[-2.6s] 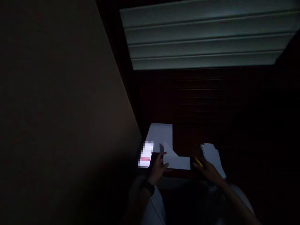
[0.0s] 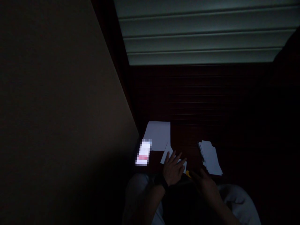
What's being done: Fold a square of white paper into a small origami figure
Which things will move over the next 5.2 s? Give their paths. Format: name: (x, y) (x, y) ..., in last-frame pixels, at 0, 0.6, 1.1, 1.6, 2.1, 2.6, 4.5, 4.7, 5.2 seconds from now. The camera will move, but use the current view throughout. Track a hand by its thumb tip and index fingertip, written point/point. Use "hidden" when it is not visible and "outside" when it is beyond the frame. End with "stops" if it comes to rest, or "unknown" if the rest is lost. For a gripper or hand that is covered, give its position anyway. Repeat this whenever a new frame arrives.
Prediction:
yellow utility knife: (188, 174) (188, 177) (188, 179) (188, 180) (189, 182) (187, 183) (188, 181) (186, 180) (185, 182)
folded white paper square: (169, 154) (169, 154) (170, 153) (179, 165) hidden hidden (179, 166) (178, 166) (176, 165)
left hand: (185, 167)/(188, 158) (184, 167)/(186, 158) (184, 168)/(185, 157) (180, 161)/(182, 153) unknown
right hand: (194, 180)/(189, 171) (194, 183)/(189, 173) (193, 186)/(188, 176) (192, 186)/(189, 177) (194, 191)/(190, 181) (191, 192)/(188, 181) (192, 186)/(192, 182) (192, 186)/(190, 182) (189, 187)/(188, 183)

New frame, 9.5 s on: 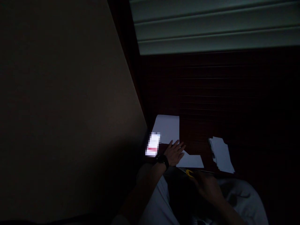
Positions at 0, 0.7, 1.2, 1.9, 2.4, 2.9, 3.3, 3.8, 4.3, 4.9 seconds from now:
yellow utility knife: (189, 173) (221, 150) (220, 147) (225, 157) (225, 157) (223, 149) (239, 146) (220, 146) (220, 144) (219, 143)
folded white paper square: (186, 159) (186, 158) (183, 154) (181, 155) (181, 154) (181, 154) (181, 154) (181, 154) (186, 159) (183, 161)
white paper strip: hidden (194, 161) (194, 161) (188, 162) (198, 147) (208, 148) (216, 147) (214, 143) stops
left hand: (184, 154)/(186, 146) (186, 154)/(186, 144) (188, 171)/(188, 158) (185, 169)/(187, 157) (194, 153)/(194, 155) (207, 147)/(206, 152) (216, 147)/(215, 152) (219, 149)/(216, 151) (190, 175)/(192, 156) (181, 168)/(186, 157)
right hand: (194, 178)/(193, 173) (220, 153)/(225, 158) (219, 148)/(225, 150) (191, 160)/(193, 160) (206, 151)/(203, 152) (221, 152)/(226, 155) (236, 151)/(237, 157) (220, 150)/(224, 154) (217, 154)/(215, 146) (213, 150)/(211, 144)

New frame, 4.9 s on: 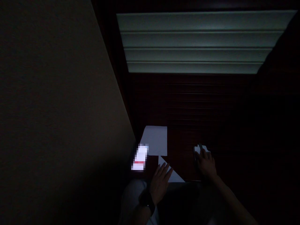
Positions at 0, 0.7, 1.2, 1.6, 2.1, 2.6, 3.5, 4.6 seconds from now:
yellow utility knife: (202, 151) (203, 164) stops
folded white paper square: (171, 173) (169, 163) (173, 162) (173, 162) (172, 163) (178, 161) (179, 167) (179, 170)
left hand: (169, 181)/(174, 168) (166, 159)/(169, 161) (168, 165)/(169, 167) (168, 165)/(168, 167) (168, 164)/(167, 168) (167, 163)/(166, 167) (162, 155)/(162, 156) (165, 164)/(168, 165)
right hand: (198, 158)/(196, 152) (178, 163)/(176, 156) (183, 161)/(181, 162) (182, 175)/(180, 159) (181, 171)/(179, 160) (188, 163)/(183, 167) (189, 168)/(187, 176) (192, 168)/(190, 158)

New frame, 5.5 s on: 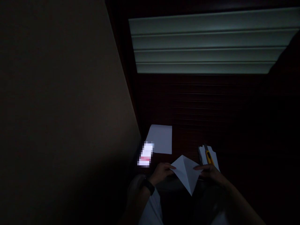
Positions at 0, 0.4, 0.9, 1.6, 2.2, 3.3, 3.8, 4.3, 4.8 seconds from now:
folded white paper square: (187, 173) (185, 171) (184, 162) (190, 164) (189, 168) (191, 169) (191, 169) (187, 169) (186, 170)
left hand: (174, 174)/(176, 169) (171, 172)/(172, 168) (172, 168)/(172, 171) (181, 170)/(178, 161) (183, 163)/(181, 162) (183, 162)/(183, 159) (183, 163)/(183, 160) (178, 163)/(178, 161) (177, 164)/(176, 160)
right hand: (201, 174)/(196, 169) (202, 178)/(199, 174) (200, 167)/(200, 170) (191, 159)/(191, 155) (187, 164)/(191, 157) (189, 163)/(192, 157) (189, 164)/(191, 158) (194, 156)/(195, 157) (193, 152)/(195, 156)

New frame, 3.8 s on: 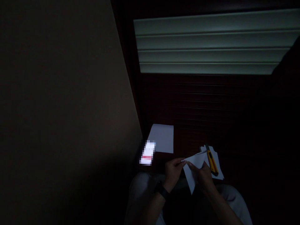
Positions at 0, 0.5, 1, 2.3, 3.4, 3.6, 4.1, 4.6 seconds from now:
folded white paper square: (193, 168) (189, 167) (188, 168) (185, 164) (188, 154) (187, 156) (183, 151) (182, 152)
left hand: (185, 162)/(185, 159) (181, 162)/(180, 159) (179, 162)/(179, 159) (181, 154)/(182, 151) (184, 146)/(185, 144) (183, 148)/(183, 146) (181, 143)/(181, 142) (180, 144)/(181, 142)
right hand: (191, 163)/(193, 157) (196, 155)/(197, 156) (196, 151)/(197, 155) (188, 146)/(186, 148) (189, 140)/(188, 143) (189, 142)/(188, 145) (187, 141)/(185, 141) (185, 141)/(183, 141)

